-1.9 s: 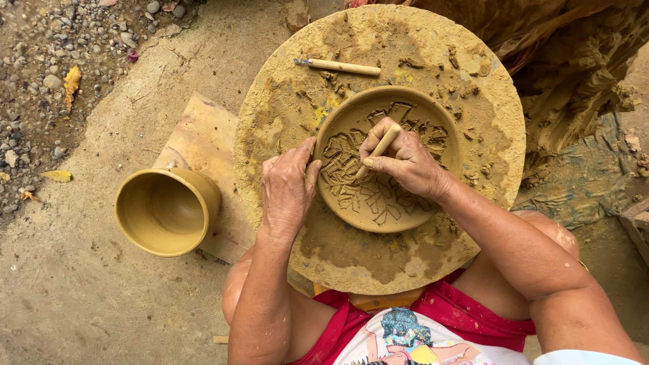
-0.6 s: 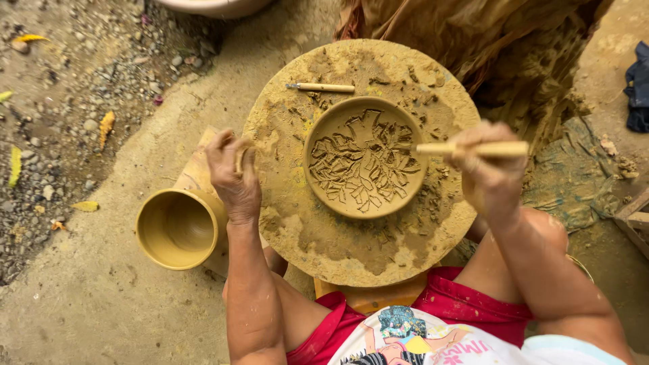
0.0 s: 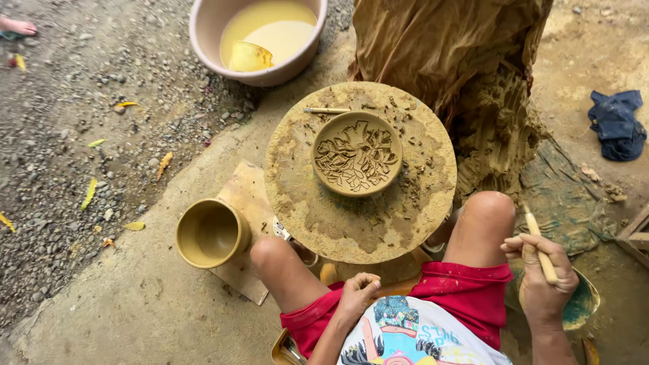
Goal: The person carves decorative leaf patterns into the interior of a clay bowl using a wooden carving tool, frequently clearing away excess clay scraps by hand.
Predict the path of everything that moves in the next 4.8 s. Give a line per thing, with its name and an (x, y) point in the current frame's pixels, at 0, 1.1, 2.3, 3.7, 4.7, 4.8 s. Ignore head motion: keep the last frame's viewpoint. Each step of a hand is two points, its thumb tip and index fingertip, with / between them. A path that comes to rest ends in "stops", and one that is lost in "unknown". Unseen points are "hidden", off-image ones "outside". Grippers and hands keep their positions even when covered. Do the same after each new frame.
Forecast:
light wooden carving tool: (540, 244) (406, 261) (407, 131) (375, 140) (365, 141) (364, 140)
left hand: (376, 282)/(374, 281) (373, 252)/(338, 236) (303, 148)/(301, 147) (311, 136)/(305, 119) (313, 137)/(310, 117) (313, 136)/(310, 116)
right hand: (523, 246)/(520, 241) (399, 273)/(395, 262) (400, 130)/(399, 131) (362, 141)/(368, 138) (355, 141)/(359, 143) (355, 140)/(359, 142)

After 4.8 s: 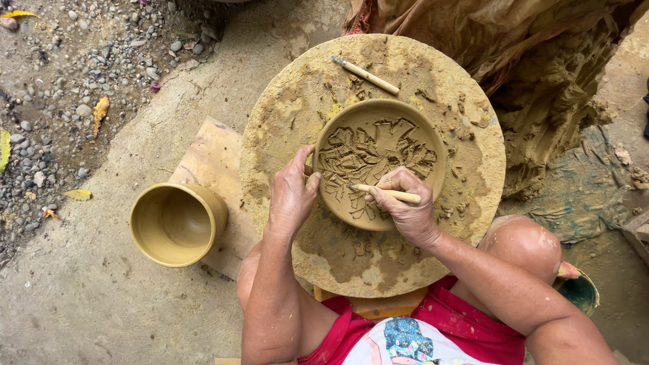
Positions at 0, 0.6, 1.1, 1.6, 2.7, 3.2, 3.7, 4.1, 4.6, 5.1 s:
light wooden carving tool: (386, 193) (385, 195) (384, 198) (385, 199) (397, 194) (394, 208) (390, 213) (388, 212) stops
left hand: (320, 174)/(314, 146) (320, 178)/(314, 150) (319, 178)/(312, 151) (319, 178)/(314, 150) (319, 177)/(307, 142) (321, 179)/(313, 147) (324, 181)/(314, 150) (324, 182)/(314, 151) (206, 214)/(187, 186) (335, 263)/(297, 234)
right hand: (374, 191)/(380, 194) (374, 193)/(380, 196) (370, 196)/(380, 200) (372, 201)/(382, 200) (387, 197)/(390, 194) (383, 202)/(390, 211) (379, 206)/(386, 211) (378, 207)/(387, 214) (480, 200)/(479, 185) (439, 262)/(440, 255)

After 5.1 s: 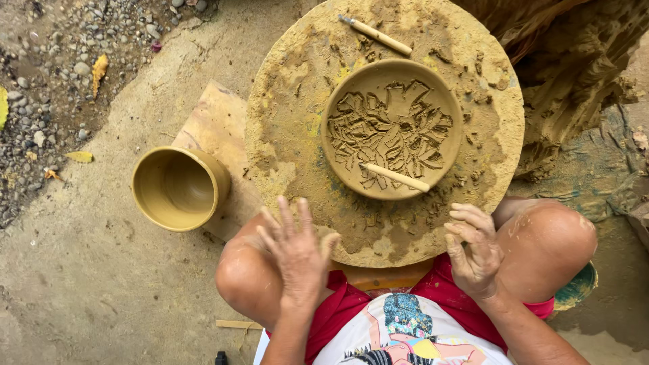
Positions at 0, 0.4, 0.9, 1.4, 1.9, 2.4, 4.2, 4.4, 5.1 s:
wooden carving tool with dark metal tip: (376, 34) (376, 34) (376, 34) (376, 34) (376, 34) (376, 34) (616, 114) (606, 116) (465, 122)
round pottery wheel: (385, 128) (385, 128) (379, 131) (369, 136) (382, 129) (382, 133) (386, 139) stops
left hand: (337, 232)/(299, 201) (383, 228)/(341, 186) (356, 230)/(321, 200) (355, 253)/(351, 244) (301, 203)/(288, 188) (184, 85)/(76, 42) outside unknown
right hand: (446, 233)/(448, 226) (457, 227)/(461, 221) (449, 216)/(466, 196) (447, 197)/(472, 183) (479, 177)/(502, 162) (481, 170)/(506, 154) (603, 136)/(604, 140) (589, 143)/(600, 140) (463, 144)/(467, 139)

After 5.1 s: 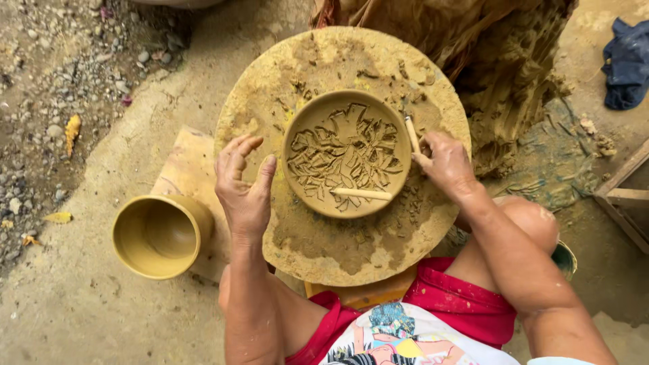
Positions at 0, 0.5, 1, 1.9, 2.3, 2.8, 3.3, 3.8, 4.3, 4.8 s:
light wooden carving tool: (361, 193) (360, 207) (353, 194) (365, 175) (371, 179) (362, 175) (358, 189) stops
wooden carving tool with dark metal tip: (412, 133) (406, 149) stops
left hand: (270, 159)/(257, 142) (268, 150)/(262, 139) (271, 150)/(266, 138) (293, 178)/(284, 157) (292, 177)/(284, 157) (292, 178)/(282, 157) (292, 181)/(285, 159) (294, 182)/(283, 157) stops
right hand: (418, 151)/(421, 146) (393, 213)/(378, 193) (350, 201)/(342, 195) (351, 184)/(355, 178) (360, 186)/(359, 185) (417, 229)/(358, 180) (357, 199)/(336, 190) (347, 199)/(334, 192) (340, 200)/(335, 189) (339, 198)/(333, 188)

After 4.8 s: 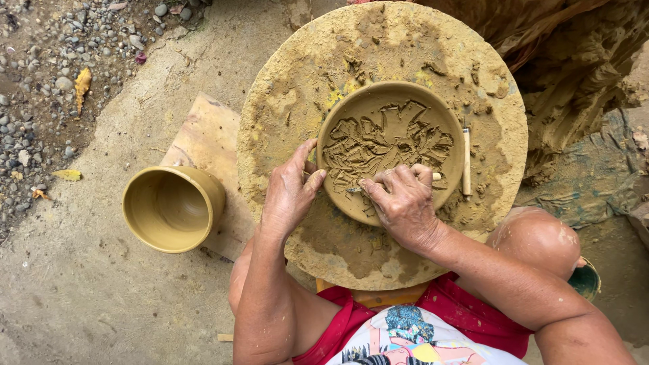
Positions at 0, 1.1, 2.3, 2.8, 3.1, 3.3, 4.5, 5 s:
light wooden carving tool: (393, 184) (391, 189) (436, 190) (409, 219) (422, 232) (399, 245) (395, 237) (393, 245)
left hand: (325, 173)/(317, 137) (325, 173)/(317, 138) (325, 178)/(305, 128) (324, 174)/(313, 127) (323, 177)/(310, 127) (329, 170)/(306, 131) (328, 173)/(313, 135) (329, 174)/(312, 136)
right hand: (369, 192)/(365, 181) (364, 198)/(362, 189) (420, 195)/(400, 169) (381, 209)/(386, 206) (394, 213)/(402, 211) (380, 226)/(388, 218) (376, 228)/(377, 218) (382, 238)/(380, 226)

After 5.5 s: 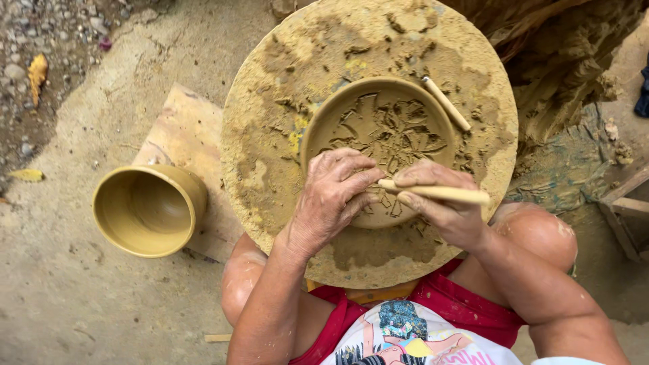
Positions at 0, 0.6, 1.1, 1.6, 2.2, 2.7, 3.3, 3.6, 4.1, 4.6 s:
light wooden carving tool: (433, 193) (433, 188) (407, 213) (364, 169) (356, 171) (355, 169) (406, 161) (412, 225) (407, 233) (401, 239)
left hand: (375, 197)/(378, 170) (320, 153)/(306, 152) (313, 171)/(292, 128) stops
right hand: (403, 197)/(400, 183) (404, 193)/(409, 195) (381, 219)/(389, 210) (358, 184)/(356, 142) (352, 185)/(349, 143) (352, 183)/(348, 141) (380, 183)/(381, 170) (384, 227)/(397, 220) (377, 232)/(392, 226) (373, 236)/(387, 231)

